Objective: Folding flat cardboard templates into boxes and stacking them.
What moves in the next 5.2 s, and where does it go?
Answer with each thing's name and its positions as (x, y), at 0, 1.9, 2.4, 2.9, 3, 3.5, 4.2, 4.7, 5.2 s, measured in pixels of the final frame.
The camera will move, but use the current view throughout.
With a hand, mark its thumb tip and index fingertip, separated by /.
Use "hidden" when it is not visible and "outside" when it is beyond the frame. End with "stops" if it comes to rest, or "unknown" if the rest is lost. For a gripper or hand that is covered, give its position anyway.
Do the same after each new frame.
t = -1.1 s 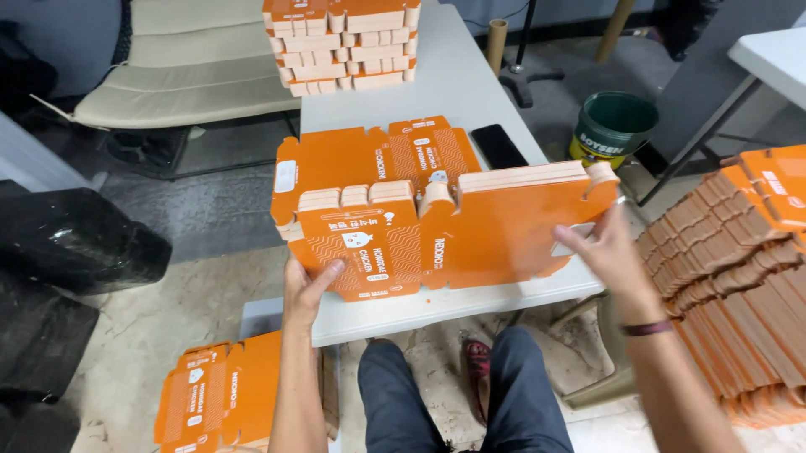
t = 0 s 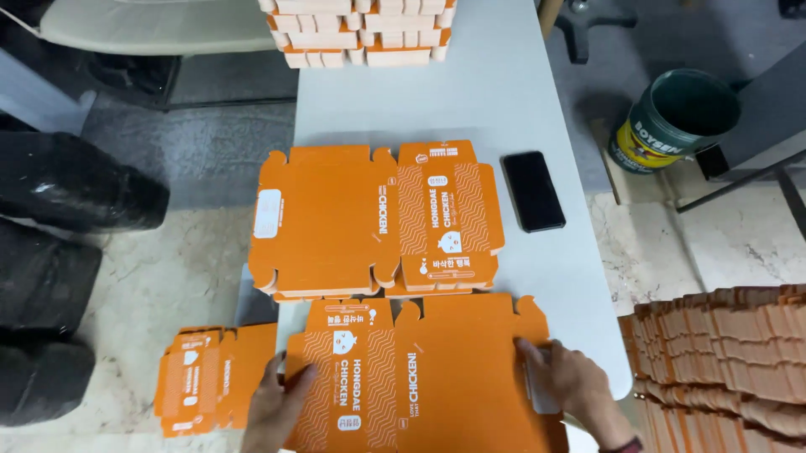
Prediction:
bundle of flat orange box templates: (422, 377) hidden hidden hidden (415, 418) (415, 418) (404, 388) (417, 383) (453, 408)
tall criss-crossed stack of orange template bundles: (359, 30) (361, 24) hidden hidden hidden hidden hidden (331, 146) (331, 146)
left hand: (311, 370)/(283, 353) (311, 30)/(312, 36) unknown

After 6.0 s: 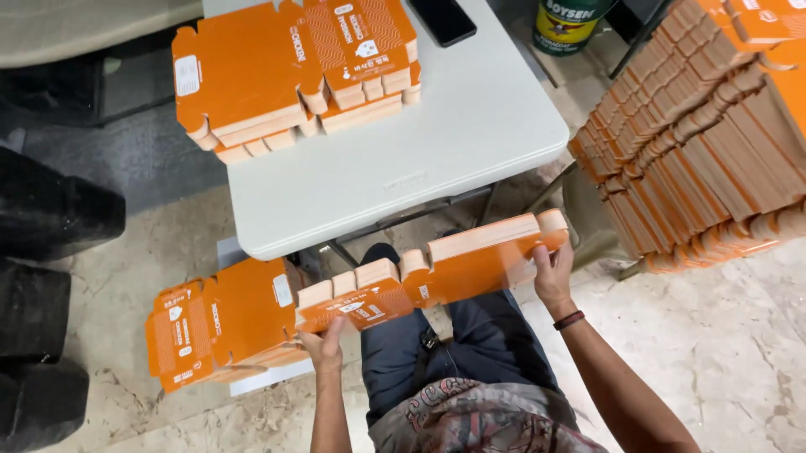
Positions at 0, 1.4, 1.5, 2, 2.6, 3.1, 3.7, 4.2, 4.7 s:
bundle of flat orange box templates: (435, 274) (436, 346) (439, 349) (420, 356) (400, 352) (402, 361) (403, 369) (402, 361) (402, 358)
left hand: (345, 315)/(324, 303) (323, 363)/(335, 354) (303, 375)/(315, 367) (328, 368)/(336, 361) (375, 287)/(386, 307) (333, 287)/(359, 312) (318, 309)/(347, 333) (324, 303)/(349, 324) (321, 303)/(349, 327)
right hand: (538, 245)/(538, 238) (409, 242)/(432, 257) (408, 247)/(426, 257) (413, 259)/(447, 246) (405, 327)/(439, 294) (446, 300)/(431, 258) (486, 323)/(467, 317) (484, 303)/(457, 285) (477, 311)/(461, 281)

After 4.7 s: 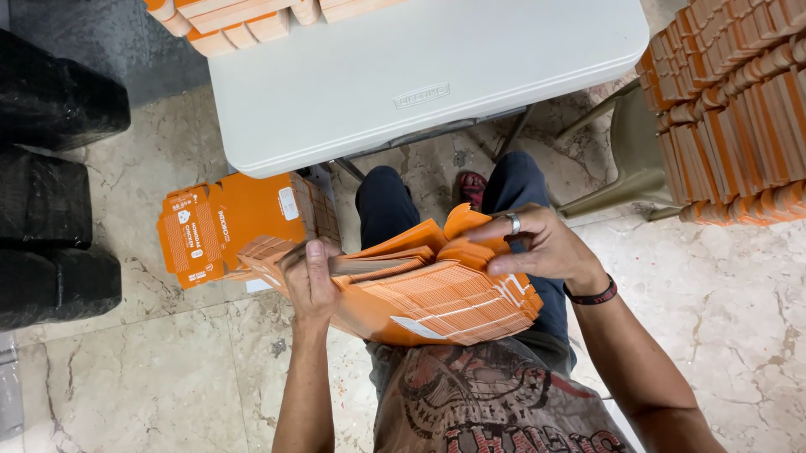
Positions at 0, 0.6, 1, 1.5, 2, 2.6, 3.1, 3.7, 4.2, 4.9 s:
left hand: (307, 242)/(340, 267) (309, 240)/(340, 264) (312, 239)/(342, 262) (312, 240)/(343, 261) (314, 238)/(344, 263) (317, 238)/(346, 257) (317, 239)/(348, 254) (321, 239)/(351, 256) stops
right hand: (484, 267)/(469, 231) (482, 273)/(466, 243) (480, 279)/(464, 249) (476, 266)/(467, 236) (466, 285)/(453, 242) (470, 263)/(451, 247) (459, 280)/(450, 244) (452, 287)/(442, 246) (459, 263)/(442, 257) (451, 279)/(442, 251)

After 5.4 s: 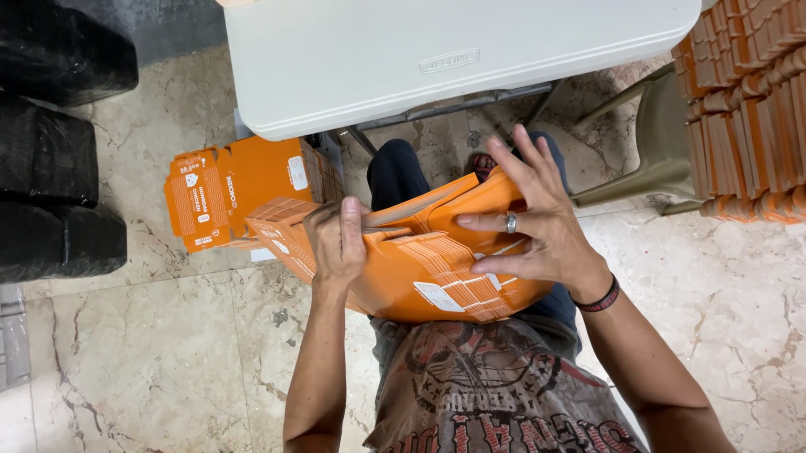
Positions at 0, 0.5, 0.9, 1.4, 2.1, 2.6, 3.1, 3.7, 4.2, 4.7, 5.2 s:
left hand: (346, 201)/(371, 223) (343, 203)/(372, 223) (348, 203)/(375, 221) (351, 201)/(376, 223) (355, 200)/(379, 222) (354, 197)/(379, 219) (367, 196)/(387, 220) (367, 199)/(387, 225) (366, 196)/(386, 223) (370, 198)/(386, 221) (399, 168)/(400, 201)
right hand: (465, 258)/(459, 225) (468, 246)/(460, 228) (459, 262)/(454, 230) (466, 251)/(456, 234) (451, 258)/(449, 231) (453, 246)/(447, 233) (459, 237)/(442, 231) (455, 260)/(446, 230) (458, 252)/(442, 252) (450, 260)/(443, 242) (467, 242)/(465, 229)

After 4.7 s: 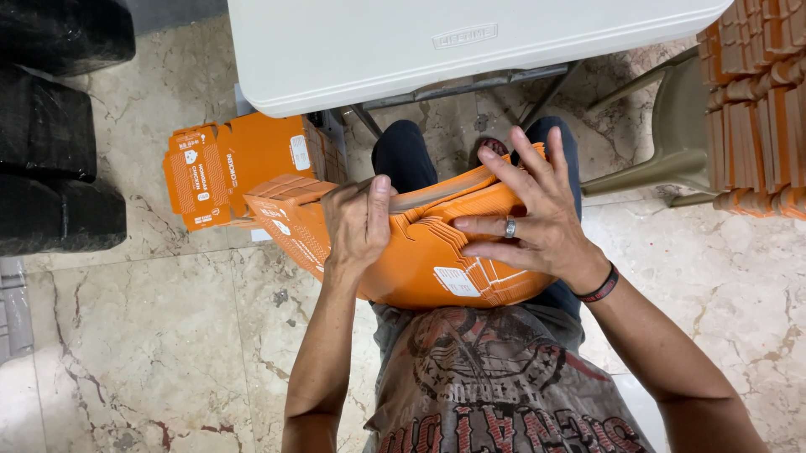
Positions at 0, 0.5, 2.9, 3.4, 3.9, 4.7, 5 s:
bundle of flat orange box templates: (408, 238) (422, 230) hidden (452, 199) outside outside outside
left hand: (379, 179)/(395, 204) (410, 148)/(408, 183) unknown
right hand: (460, 247)/(454, 229) (479, 228)/(478, 215) outside (587, 191)/(585, 186) outside outside outside

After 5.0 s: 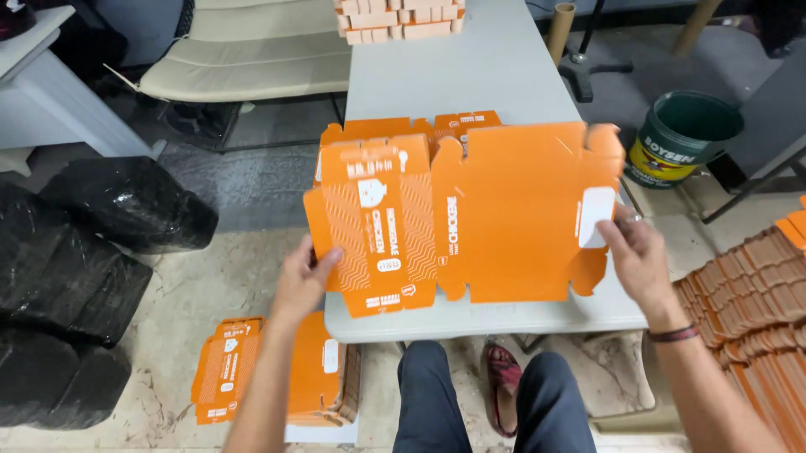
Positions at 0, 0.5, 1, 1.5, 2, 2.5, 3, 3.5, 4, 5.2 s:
bundle of flat orange box templates: (463, 216) (424, 141) (426, 159) (419, 162) (410, 159) (558, 155) stops
bundle of flat orange box templates: (796, 224) (796, 224) (796, 224) (796, 224) (796, 224) (796, 224) outside outside outside outside
left hand: (340, 251)/(336, 231) (320, 130)/(313, 131) (335, 151)/(320, 152) (339, 148)/(318, 154) (329, 141)/(297, 154) (677, 280)/(692, 235) outside outside outside outside
right hand: (602, 221)/(594, 206) (517, 110)/(522, 112) (513, 136)/(522, 135) (506, 128)/(527, 131) (519, 124)/(532, 140) outside outside outside outside outside

